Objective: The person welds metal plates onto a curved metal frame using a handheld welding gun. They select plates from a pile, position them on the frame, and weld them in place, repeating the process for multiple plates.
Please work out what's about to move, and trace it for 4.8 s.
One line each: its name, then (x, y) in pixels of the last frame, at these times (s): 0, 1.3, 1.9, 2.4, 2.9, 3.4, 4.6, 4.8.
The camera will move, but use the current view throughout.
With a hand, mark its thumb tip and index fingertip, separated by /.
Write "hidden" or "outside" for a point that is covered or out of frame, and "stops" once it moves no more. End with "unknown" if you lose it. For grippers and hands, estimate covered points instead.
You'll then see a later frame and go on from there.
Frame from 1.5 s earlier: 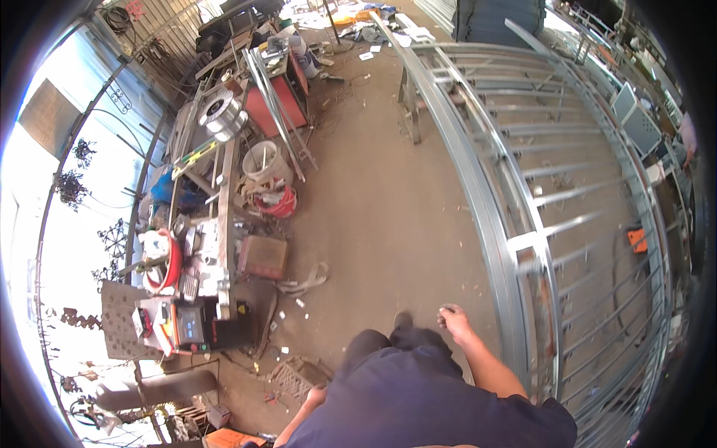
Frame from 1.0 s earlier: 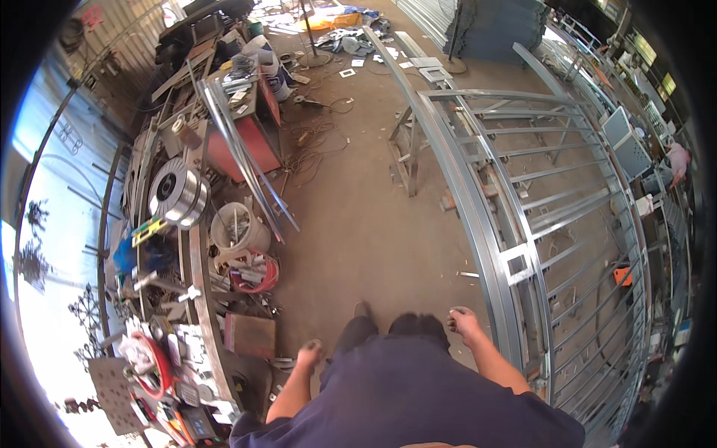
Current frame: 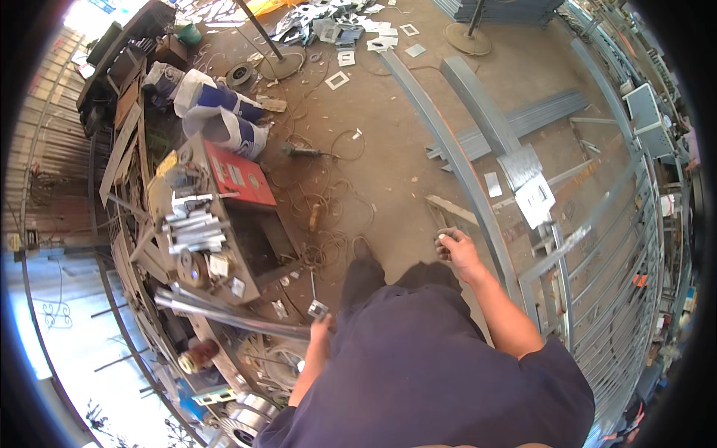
left hand: (328, 315)/(328, 316) (306, 27)/(305, 35) (351, 11)/(350, 17) (362, 27)/(362, 32) (358, 24)/(354, 32) (360, 35)/(360, 39) (360, 26)/(361, 32) (361, 28)/(362, 34)
right hand: (442, 237)/(438, 234) (407, 61)/(406, 65) (395, 25)/(398, 29) (362, 32)/(372, 29) (363, 25)/(365, 29) (372, 32)/(374, 27) (389, 40)/(387, 34) (390, 40)/(390, 35)

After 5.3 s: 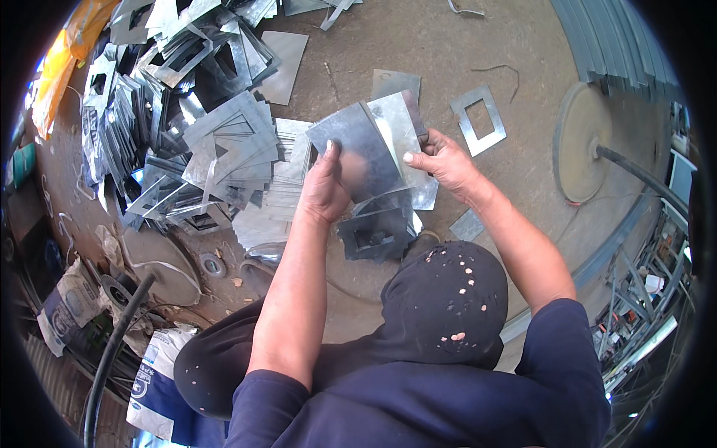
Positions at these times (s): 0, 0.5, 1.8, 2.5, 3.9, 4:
stack of rectangular metal plates: (354, 151) (349, 148) (333, 148) (335, 149) (341, 145) (349, 146)
rectangular galvanized plate: (400, 132) (386, 135) (363, 133) (360, 132) hidden hidden
rectangular galvanized plate: (395, 85) (395, 85) (395, 126) (430, 149) hidden hidden
left hand: (334, 142)/(349, 135) (337, 140)/(338, 129) (319, 139)/(326, 134) (315, 137)/(326, 137) (332, 126)/(339, 123) (334, 127)/(343, 125)
right hand: (404, 154)/(404, 140) (412, 122)/(397, 131) (403, 121)/(412, 91) (430, 139)/(423, 123) (438, 189)/(443, 177) (451, 181)/(453, 173)

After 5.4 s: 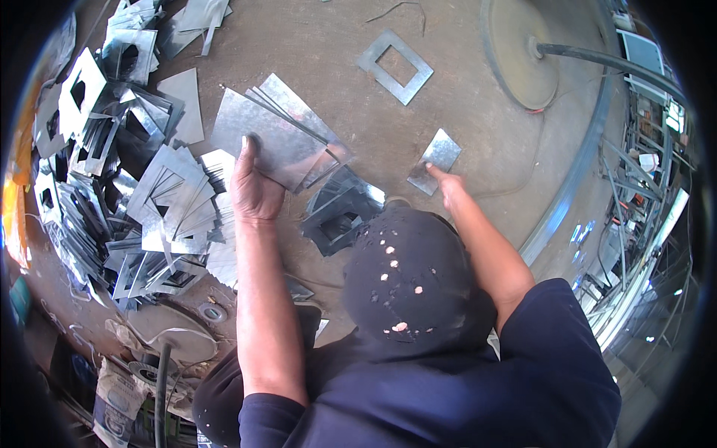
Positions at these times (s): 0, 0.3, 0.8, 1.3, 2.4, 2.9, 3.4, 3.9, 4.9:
stack of rectangular metal plates: (274, 136) (262, 135) (264, 139) (265, 147) (323, 426) hidden outside outside (527, 421)
rectangular galvanized plate: (434, 161) (436, 162) (437, 161) (437, 162) (402, 429) hidden hidden hidden hidden
rectangular galvanized plate: hidden hidden hidden hidden hidden hidden hidden outside (500, 429)
left hand: (243, 142)/(254, 127) (232, 140)/(245, 126) (239, 145)/(243, 134) (244, 150)/(246, 138) (268, 410)/(269, 370) unknown
right hand: (424, 164)/(433, 173) (425, 166)/(431, 173) (427, 160)/(430, 165) (421, 154)/(426, 158) (429, 447)/(409, 420) unknown

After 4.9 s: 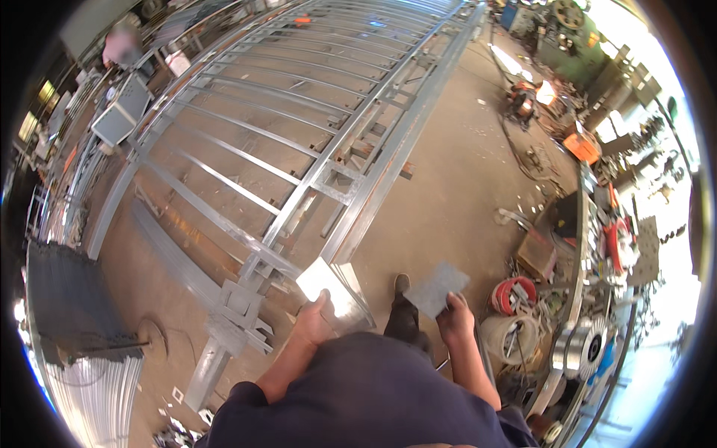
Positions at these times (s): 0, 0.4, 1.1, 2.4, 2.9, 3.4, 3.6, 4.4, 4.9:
stack of rectangular metal plates: (334, 293) (354, 243) (384, 141) (436, 71) (452, 71) (476, 86) (498, 90) (551, 145) (553, 91)
rectangular galvanized plate: (437, 289) (380, 149) (336, 216) stops
rectangular galvanized plate: hidden hidden hidden (442, 49) (286, 147) stops
metal tube jig with two crossbars: hidden hidden hidden hidden hidden hidden hidden (614, 300) (645, 159)
left hand: (312, 298)/(324, 296) (339, 246)/(345, 243) (372, 141)/(372, 145) (428, 66)/(430, 73) (443, 65)/(447, 73) (474, 74)/(477, 85) (496, 81)/(500, 88) (553, 134)/(551, 142) (553, 79)/(549, 82)
right hand: (449, 293)/(447, 284) (390, 155)/(388, 151) (402, 127)/(400, 136) (447, 48)/(444, 51) (454, 59)/(450, 62) (527, 148)/(526, 154) (550, 194)/(550, 201) (622, 301)/(615, 318) (654, 165)/(655, 170)

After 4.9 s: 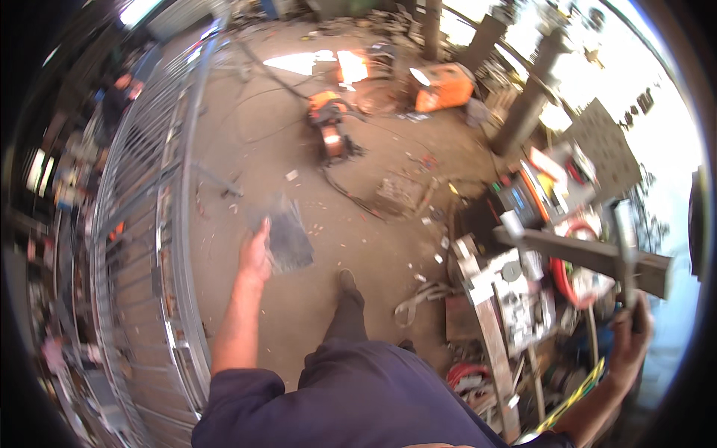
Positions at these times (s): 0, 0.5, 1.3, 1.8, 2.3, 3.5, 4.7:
stack of rectangular metal plates: (286, 236) (244, 169) (222, 115) (189, 103) (176, 100) (180, 97) (229, 34)
metal tube jig with two crossbars: (588, 255) (185, 215) (200, 163) (173, 134) (182, 108) (173, 101) (209, 46)
left hand: (264, 219)/(268, 214) (238, 160)/(244, 161) (213, 118)/(220, 119) (179, 114)/(185, 113) (181, 112)/(181, 111) (175, 102)/(176, 103) (223, 35)/(222, 37)
right hand: (617, 310)/(620, 295) (196, 221)/(195, 223) (228, 104)/(233, 111) (197, 89)/(199, 90) (174, 86)/(176, 85) (182, 90)/(183, 95) (233, 29)/(235, 34)

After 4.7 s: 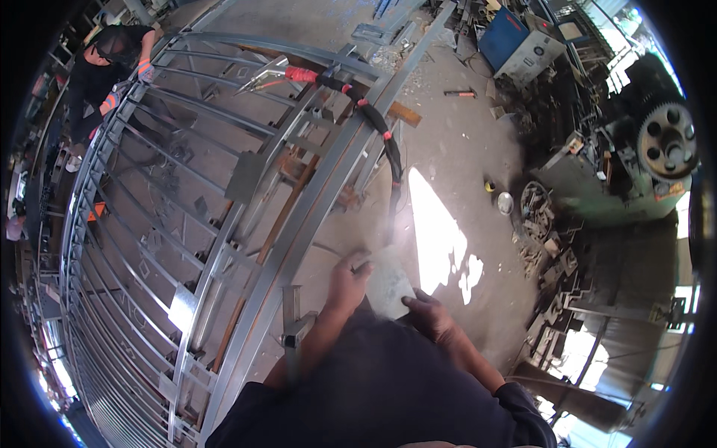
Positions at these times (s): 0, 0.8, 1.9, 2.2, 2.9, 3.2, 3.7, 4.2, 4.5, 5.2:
stack of rectangular metal plates: (387, 286) (398, 24) hidden hidden hidden hidden hidden hidden hidden hidden
rectangular galvanized plate: (245, 176) (245, 176) (245, 176) (245, 176) (245, 176) (258, 176) (297, 150) (281, 136) (243, 102) (168, 118)
metal tube jig with two crossbars: (292, 334) (400, 229) (457, 224) (450, 309) (294, 330) (219, 288) (202, 165) (224, 166) (222, 163) (217, 157)
left hand: (371, 264)/(366, 251) (411, 146)/(404, 149) (444, 174)/(439, 182) (425, 272)/(432, 267) (333, 343)/(314, 352) (228, 271)/(213, 282) (184, 138)/(166, 144) (212, 146)/(191, 157) (213, 146)/(191, 158) (156, 132)/(161, 143)
right hand: (407, 294)/(400, 287) (410, 29)/(407, 30) (437, 193)/(401, 219) (413, 289)/(393, 284) (267, 189)/(272, 193) (263, 183)/(267, 190) (315, 162)/(319, 168) (301, 148)/(304, 154) (263, 112)/(262, 110) (166, 108)/(171, 105)

